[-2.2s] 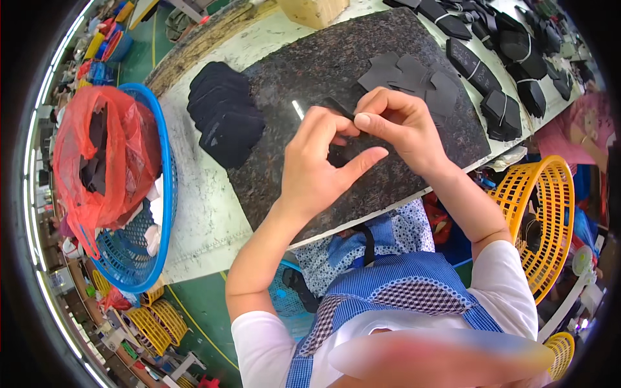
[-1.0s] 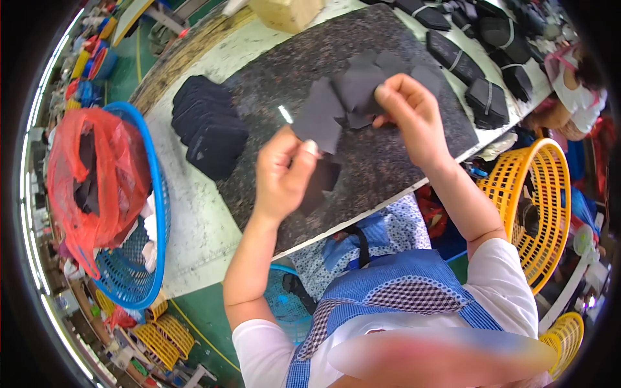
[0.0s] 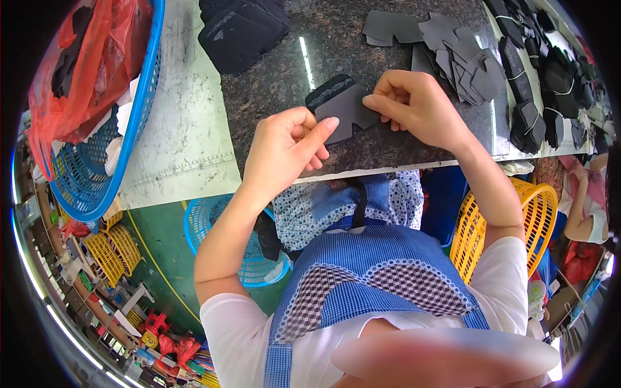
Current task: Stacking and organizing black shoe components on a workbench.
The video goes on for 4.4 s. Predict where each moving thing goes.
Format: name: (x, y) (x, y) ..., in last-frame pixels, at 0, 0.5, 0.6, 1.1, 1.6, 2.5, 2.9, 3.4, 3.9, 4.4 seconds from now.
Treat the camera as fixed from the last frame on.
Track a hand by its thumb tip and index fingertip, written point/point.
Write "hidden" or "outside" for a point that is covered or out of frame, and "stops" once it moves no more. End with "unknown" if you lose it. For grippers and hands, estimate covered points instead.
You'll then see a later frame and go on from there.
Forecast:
grey notched shoe piece: (391, 27) (391, 27) (391, 27) (391, 27) (390, 27) (425, 120) hidden hidden hidden hidden
grey notched shoe piece: hidden hidden hidden hidden hidden hidden hidden (484, 74) (537, 59) (361, 143)
black fabric shoe piece: (241, 41) (241, 41) (241, 41) (238, 26) (348, 107) stops
left hand: (336, 123)/(321, 144) (322, 136)/(331, 128) (281, 110)/(279, 94) (283, 90)/(270, 63) (363, 46)/(362, 16) (401, 104)/(398, 100) (449, 94)/(463, 82) (424, 66)/(443, 66) (431, 68)/(449, 48) (345, 156)/(334, 166)
right hand: (370, 105)/(382, 110) (373, 97)/(391, 85) (366, 74)/(378, 61) (259, 16)/(258, 10) (410, 62)/(416, 37) (449, 125)/(454, 114) (498, 103)/(505, 89) (499, 78)/(496, 69) (538, 76)/(536, 71) (382, 141)/(393, 152)

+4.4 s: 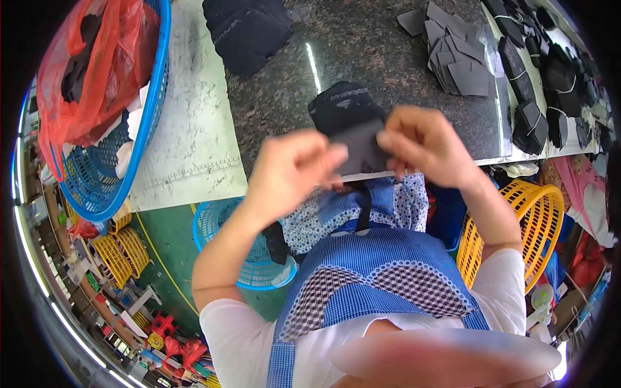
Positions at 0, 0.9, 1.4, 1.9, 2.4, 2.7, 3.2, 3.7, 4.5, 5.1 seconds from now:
grey notched shoe piece: (360, 147) (348, 119) (348, 119) (348, 119) hidden hidden hidden hidden hidden hidden
grey notched shoe piece: (470, 78) (470, 78) (470, 78) (470, 78) (470, 78) (470, 78) (539, 84) (362, 143) (358, 117) hidden
stack of black fabric pieces: (246, 31) (249, 21) (305, 25) (303, 15) stops
black fabric shoe piece: hidden hidden hidden (302, 59) (347, 98) (349, 103) (351, 112) (351, 112) (351, 112) hidden
black fabric shoe piece: hidden hidden hidden hidden hidden (300, 57) (300, 57) (300, 57) (288, 52) (356, 107)
left hand: (346, 160)/(336, 170) (248, 52)/(204, 33) (306, 57)/(259, 17) (282, 72)/(254, 36) (312, 103)/(312, 82) (381, 111)/(395, 90) (445, 111)/(462, 46) (346, 152)/(339, 159) (296, 100)/(283, 99) (318, 89)/(318, 63)
right hand: (381, 145)/(394, 156) outside outside (328, 62)/(319, 45) (384, 104)/(384, 93) (456, 100)/(470, 82) (536, 87)/(534, 80) (387, 141)/(402, 164) (327, 62)/(314, 49) (395, 135)/(391, 109)

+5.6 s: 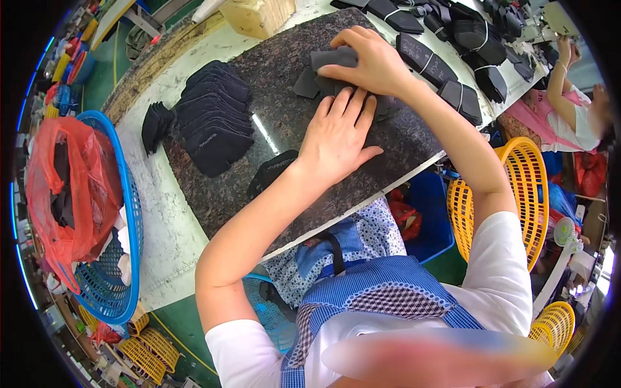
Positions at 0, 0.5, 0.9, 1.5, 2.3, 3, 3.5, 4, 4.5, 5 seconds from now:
grey notched shoe piece: (333, 60) (362, 36) (381, 22) (328, 146) (321, 234) (294, 179) (297, 178) (297, 178) hidden hidden
grey notched shoe piece: hidden hidden (379, 18) (318, 85) (342, 81) (342, 81) (342, 81) (342, 81) (342, 81) (301, 191)
black fabric shoe piece: (219, 149) (219, 149) (219, 149) (219, 149) (219, 149) (219, 149) (213, 151) (219, 148) (280, 183) (275, 175)
left hand: (376, 148)/(374, 99) (372, 152)/(370, 100) (382, 151)/(376, 96) (301, 125)/(320, 141) (310, 242)/(305, 219) (272, 191)/(254, 200) (221, 187)/(211, 182) (212, 177)/(193, 156) (211, 179)/(209, 164) (295, 196)/(309, 179)
right hand: (331, 70)/(336, 48) (308, 59)/(336, 56) outside/(391, 8) (351, 63)/(336, 79) (335, 225)/(347, 231) (315, 162)/(335, 158) (248, 147)/(234, 140) (246, 147)/(240, 140) (321, 177)/(313, 167) (328, 195)/(321, 181)

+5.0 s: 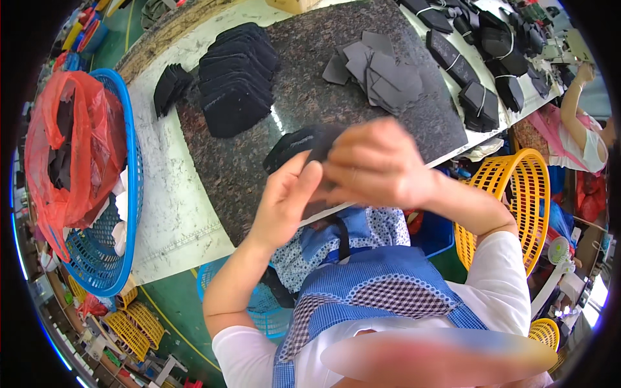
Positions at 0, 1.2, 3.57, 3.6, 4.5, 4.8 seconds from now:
grey notched shoe piece: (325, 165) (312, 159) hidden hidden hidden hidden
black fabric shoe piece: (237, 110) (225, 113) (305, 136) (305, 136) (305, 136) hidden
black fabric shoe piece: hidden hidden (235, 106) (235, 106) (215, 111) (293, 156)
left hand: (319, 169)/(332, 154) (264, 169)/(251, 168) (295, 159)/(285, 170) (296, 159)/(286, 170) (259, 156)/(246, 140) (260, 132)/(245, 102)
right hand: (351, 173)/(349, 156) (267, 117)/(255, 108) (326, 155)/(344, 165) (325, 154)/(344, 165) (241, 92)/(243, 87) (339, 157)/(326, 149)

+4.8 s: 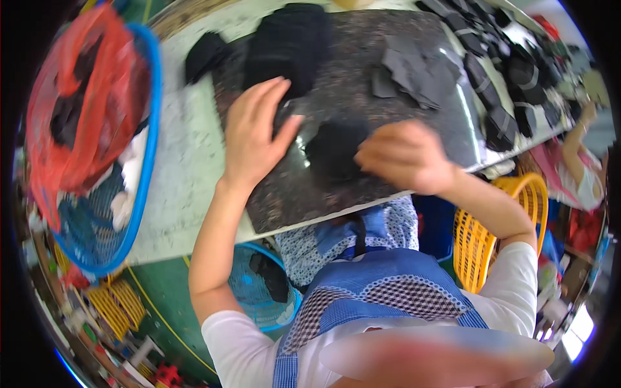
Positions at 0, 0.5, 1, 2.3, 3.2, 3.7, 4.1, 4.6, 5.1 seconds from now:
grey notched shoe piece: hidden hidden hidden (448, 113) (393, 129) (354, 196) (344, 165) (340, 158) (337, 160)
black fabric shoe piece: (340, 148) (363, 157) stops
left hand: (298, 120)/(290, 87) (403, 111)/(416, 83) (404, 87)/(417, 63) (406, 114)/(419, 78) (374, 141)/(395, 106) (349, 199)/(347, 166) (330, 168)/(321, 172) (322, 155)/(306, 161) (272, 143)/(262, 137)
right hand: (378, 156)/(371, 147) (417, 102)/(430, 87) (457, 85)/(451, 60) (452, 98)/(452, 86) (395, 106)/(379, 98) (417, 133)/(419, 117) (365, 162)/(376, 171) (360, 150)/(385, 148) (294, 90)/(288, 84)

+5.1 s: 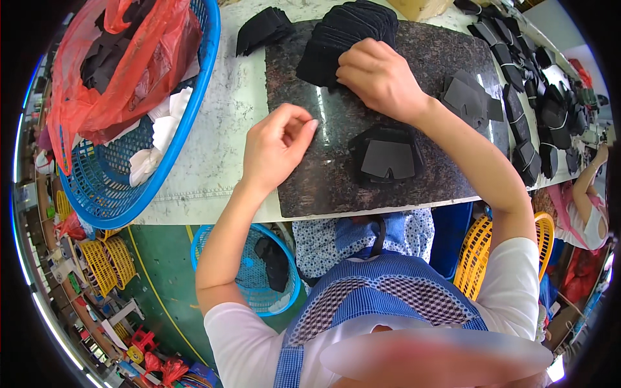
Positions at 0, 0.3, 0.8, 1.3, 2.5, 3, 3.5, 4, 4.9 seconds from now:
black fabric shoe piece: (325, 66) (390, 70) (381, 158) stops
bundle of white pieces: (171, 118) (171, 118) (171, 118) (195, 104) (276, 72) (274, 77) (62, 177) (115, 174) (70, 193)
left hand: (319, 127)/(310, 120) (341, 115)/(337, 80) (166, 129)/(160, 116) (186, 101)/(173, 97) (292, 105)/(265, 72) (301, 93)/(296, 68) (63, 178)/(68, 160) (106, 173)/(115, 146) (64, 190)/(65, 174)
right hand: (351, 81)/(347, 74) (427, 99)/(427, 82) (443, 135)/(438, 131) (416, 147)/(412, 145) (279, 63)/(295, 19) (304, 56)/(288, 24) (398, 59)/(385, 53) (122, 191)/(110, 180) (170, 138)/(157, 130)

